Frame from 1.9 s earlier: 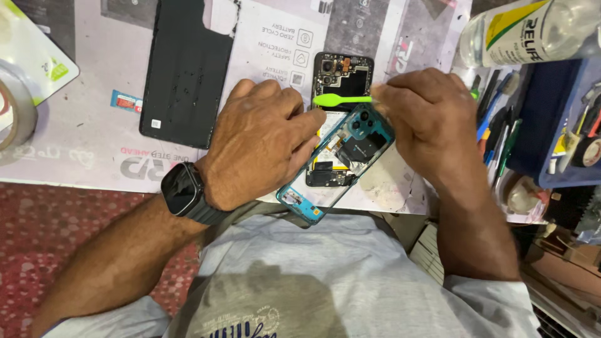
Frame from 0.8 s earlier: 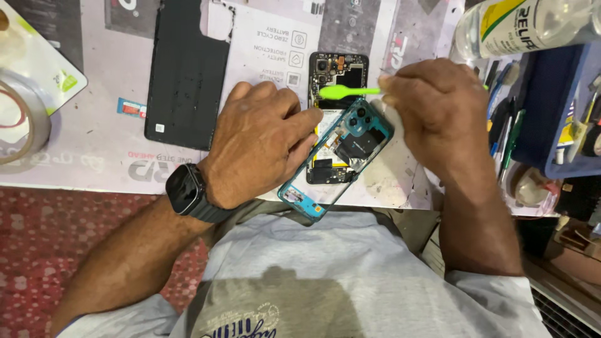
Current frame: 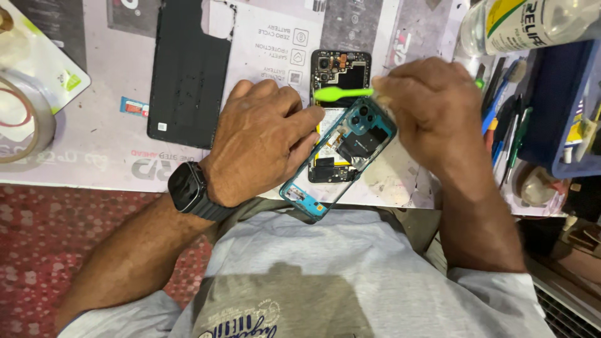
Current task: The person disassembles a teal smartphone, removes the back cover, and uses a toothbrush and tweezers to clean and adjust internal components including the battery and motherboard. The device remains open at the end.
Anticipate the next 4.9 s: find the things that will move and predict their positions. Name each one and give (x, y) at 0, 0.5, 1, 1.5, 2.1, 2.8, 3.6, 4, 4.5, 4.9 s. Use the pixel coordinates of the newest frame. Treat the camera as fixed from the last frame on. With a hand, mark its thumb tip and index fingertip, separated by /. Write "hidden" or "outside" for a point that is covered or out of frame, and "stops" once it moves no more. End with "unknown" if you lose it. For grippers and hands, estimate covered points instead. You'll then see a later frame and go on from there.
green and purple toothbrush: (367, 92) (365, 94) (367, 90) (371, 89) (371, 94) (441, 95) stops
teal phone frame: (339, 159) (339, 159) (339, 159) (339, 159) (339, 159) (339, 159) (337, 151) (342, 138) (381, 108) (360, 122)
left hand: (315, 138)/(319, 117) (317, 138)/(320, 116) (314, 140)/(319, 115) (315, 139)/(320, 114) (316, 140)/(319, 118) (318, 158)/(314, 120) (329, 207)/(322, 146) (335, 190)/(307, 132) (280, 118)/(287, 97) (297, 120)/(301, 97)
right hand: (386, 91)/(380, 86) (379, 97)/(375, 89) (385, 90)/(381, 90) (386, 93)/(380, 89) (390, 90)/(378, 90) (440, 119)/(458, 109) (376, 143)/(384, 111) (404, 117)/(406, 99) (473, 66)/(474, 76) (428, 81)/(421, 61)

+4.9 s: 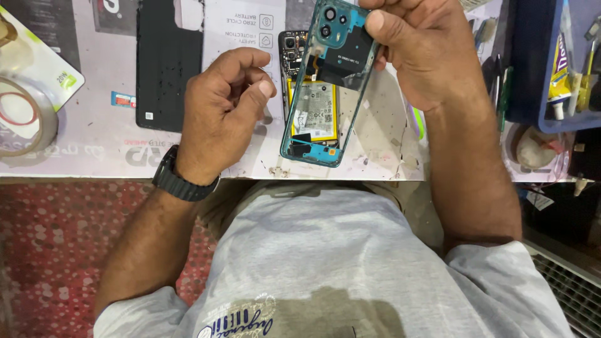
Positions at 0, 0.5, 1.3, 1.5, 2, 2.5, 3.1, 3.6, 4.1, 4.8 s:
teal phone frame: (330, 83) (332, 79) (318, 82) (321, 85) (319, 83) (310, 88) (306, 93) (311, 88) (304, 82) (263, 68)
opened phone body with battery: (311, 95) (311, 95) (311, 95) (311, 95) (311, 95) (311, 95) (311, 95) (311, 95) (311, 95) (298, 97)
left hand: (267, 85)/(268, 63) (267, 83)/(269, 61) (271, 88)/(269, 60) (275, 93)/(270, 63) (283, 93)/(278, 59) (288, 87)/(268, 36) (285, 95)/(276, 42) (295, 95)/(257, 51) (328, 113)/(290, 55) (268, 84)/(270, 76)
right hand: (376, 19)/(368, 4) (385, 7)/(373, 6) (343, 21)/(340, 12) (341, 23)/(336, 12) (338, 18)/(335, 5) (330, 27)/(325, 5) (325, 39)/(321, 16) (331, 24)/(326, 13) (333, 38)/(347, 17) (329, 146)/(326, 42)

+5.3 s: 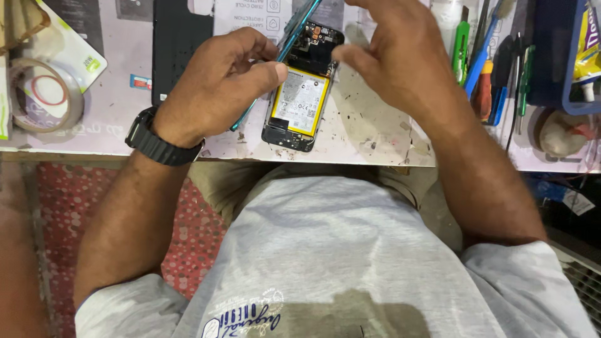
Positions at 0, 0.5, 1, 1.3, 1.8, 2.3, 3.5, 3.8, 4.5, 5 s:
teal phone frame: (279, 58) (270, 57) (204, 40) (183, 36) (315, 48) (309, 59) (305, 50) (294, 43) (302, 51) (304, 59)
opened phone body with battery: (302, 86) (289, 100) (308, 99) (323, 121) (312, 96) stops
left hand: (278, 74)/(276, 62) (268, 66)/(274, 65) (208, 0)/(232, 22) (203, 14)/(215, 22) (302, 73)/(302, 56) (306, 84)/(306, 33) (326, 93)/(323, 78) (286, 138)/(276, 111) (223, 247)/(208, 219) (230, 178)/(215, 136)
right hand: (338, 60)/(351, 6) (321, 129)/(331, 58) (342, 104)/(307, 51) (354, 142)/(343, 83) (372, 55)/outside (367, 44)/(362, 33) (363, 44)/(363, 29) (363, 37)/(368, 35) (365, 46)/(363, 33) (363, 47)/(362, 34)

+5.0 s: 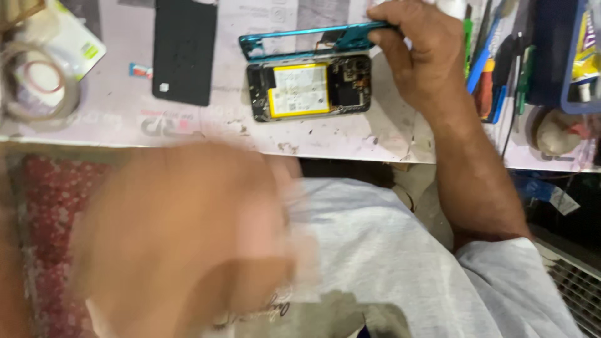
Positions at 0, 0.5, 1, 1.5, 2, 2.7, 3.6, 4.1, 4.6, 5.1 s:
teal phone frame: (315, 40) (332, 24) (323, 15) (319, 28) (345, 26) (314, 22) stops
left hand: (240, 163)/(228, 118) (296, 32)/(290, 21) (302, 27)/(302, 7) (311, 29)/(311, 11) (329, 24)/outside (325, 51)/(315, 37) (316, 61)/(329, 44) (317, 64)/(325, 46) (315, 59)/(325, 40) (322, 62)/(322, 45)
right hand: (376, 31)/(378, 16) (389, 27)/outside (378, 31)/(396, 17) (382, 28)/(389, 7) (379, 20)/outside (387, 15)/outside (382, 18)/(387, 3) (374, 19)/(384, 1) (374, 22)/(385, 10) (376, 23)/(388, 12)

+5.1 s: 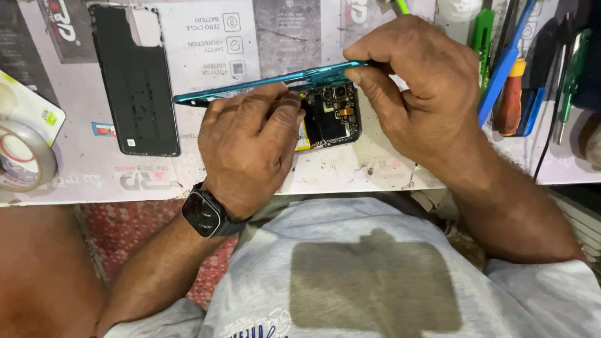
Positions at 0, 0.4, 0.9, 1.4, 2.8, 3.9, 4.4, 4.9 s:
left hand: (298, 113)/(294, 95) (308, 120)/(293, 95) (299, 123)/(295, 101) (301, 123)/(297, 106) (304, 128)/(295, 101) stops
right hand: (355, 67)/(364, 59) (351, 68)/(360, 63) (348, 69)/(358, 64) (345, 71)/(357, 66) (344, 67)/(354, 67) (339, 70)/(350, 67) (340, 73)/(351, 70) (340, 71)/(349, 72)

